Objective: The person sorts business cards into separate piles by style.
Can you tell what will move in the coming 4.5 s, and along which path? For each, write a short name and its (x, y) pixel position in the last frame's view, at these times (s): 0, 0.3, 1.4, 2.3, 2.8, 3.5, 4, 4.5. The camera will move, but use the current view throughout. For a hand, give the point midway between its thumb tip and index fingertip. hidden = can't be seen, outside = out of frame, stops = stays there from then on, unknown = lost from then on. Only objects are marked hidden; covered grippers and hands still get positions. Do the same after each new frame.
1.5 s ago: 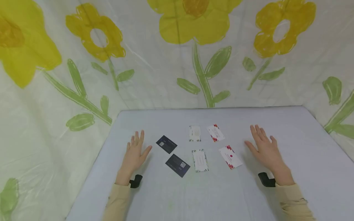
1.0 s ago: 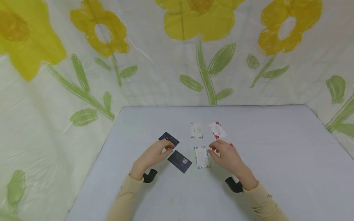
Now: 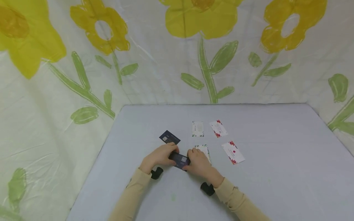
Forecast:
dark navy business card: (180, 160) (175, 164) (171, 164) stops
dark navy business card: (170, 138) (170, 138) (170, 138) (170, 138) (169, 139) (169, 139) (166, 140) (168, 151)
left hand: (175, 159) (169, 162) (163, 159) (162, 154) (163, 136) (164, 137) (158, 136) (160, 147)
right hand: (183, 164) (181, 163) (177, 160) (177, 155) (173, 143) (172, 144) (170, 140) (173, 148)

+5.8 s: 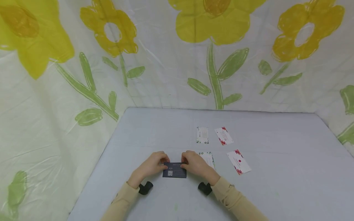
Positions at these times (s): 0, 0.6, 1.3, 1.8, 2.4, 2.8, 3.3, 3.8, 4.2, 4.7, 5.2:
dark navy business card: (175, 170) (175, 170) (183, 170) stops
white card with green leaf border: (207, 159) (207, 159) (208, 163) (208, 163) (207, 163) (204, 162) (200, 162) (199, 155) (204, 157) (204, 171) (204, 171)
left hand: (166, 166) (167, 164) (205, 154) (206, 156) (204, 157) (198, 157) (193, 158) (191, 150) (194, 152) (194, 166) (195, 166)
right hand: (179, 166) (182, 162) (211, 168) (209, 170) (208, 170) (206, 168) (204, 166) (203, 157) (209, 154) (210, 167) (210, 167)

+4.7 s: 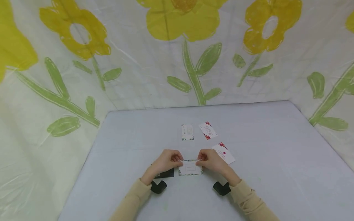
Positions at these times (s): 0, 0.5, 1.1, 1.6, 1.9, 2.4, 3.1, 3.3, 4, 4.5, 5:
white card with green leaf border: (188, 132) (188, 132) (188, 132) (188, 132) (188, 132) (188, 132) hidden hidden (185, 132) (187, 130) (191, 140)
left hand: (180, 163) (181, 164) (181, 165) (181, 165) (183, 159) (183, 141) (185, 134) (186, 134) (179, 137) (179, 129) (182, 137)
right hand: (195, 163) (195, 163) (195, 164) (195, 164) (195, 163) (194, 131) (183, 128) (183, 128) (187, 129) (190, 126) (195, 137)

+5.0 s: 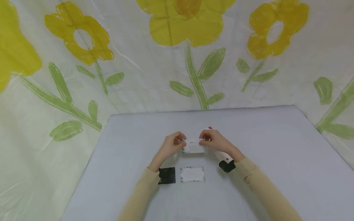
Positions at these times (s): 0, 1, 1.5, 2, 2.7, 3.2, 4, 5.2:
white card with green leaf border: (193, 145) (193, 174) (192, 174) (192, 174) (198, 175) stops
white card with red flowers: (225, 160) (225, 160) (225, 160) (225, 160) (229, 161) (230, 160) (224, 160) (221, 171)
left hand: (184, 142) (182, 169) (182, 170) (182, 170) (219, 152) (223, 154) (213, 155) (209, 167)
right hand: (197, 142) (196, 169) (196, 169) (197, 169) (231, 166) (230, 167) (226, 160) (225, 166)

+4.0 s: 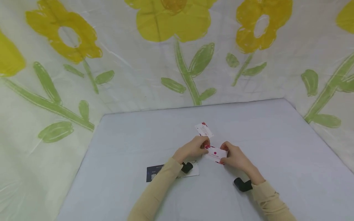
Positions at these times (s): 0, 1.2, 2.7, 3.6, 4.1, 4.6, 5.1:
white card with red flowers: (216, 154) (214, 165) (214, 167) (214, 167) (214, 167) (214, 167) hidden
white card with red flowers: (204, 130) (204, 130) (204, 128) (201, 130) (201, 130) (214, 152) (215, 164)
left hand: (206, 150) (202, 162) (200, 125) (194, 130) (193, 127) (203, 148) (203, 160)
right hand: (219, 155) (218, 160) (205, 137) (203, 134) (205, 129) (218, 148) (219, 158)

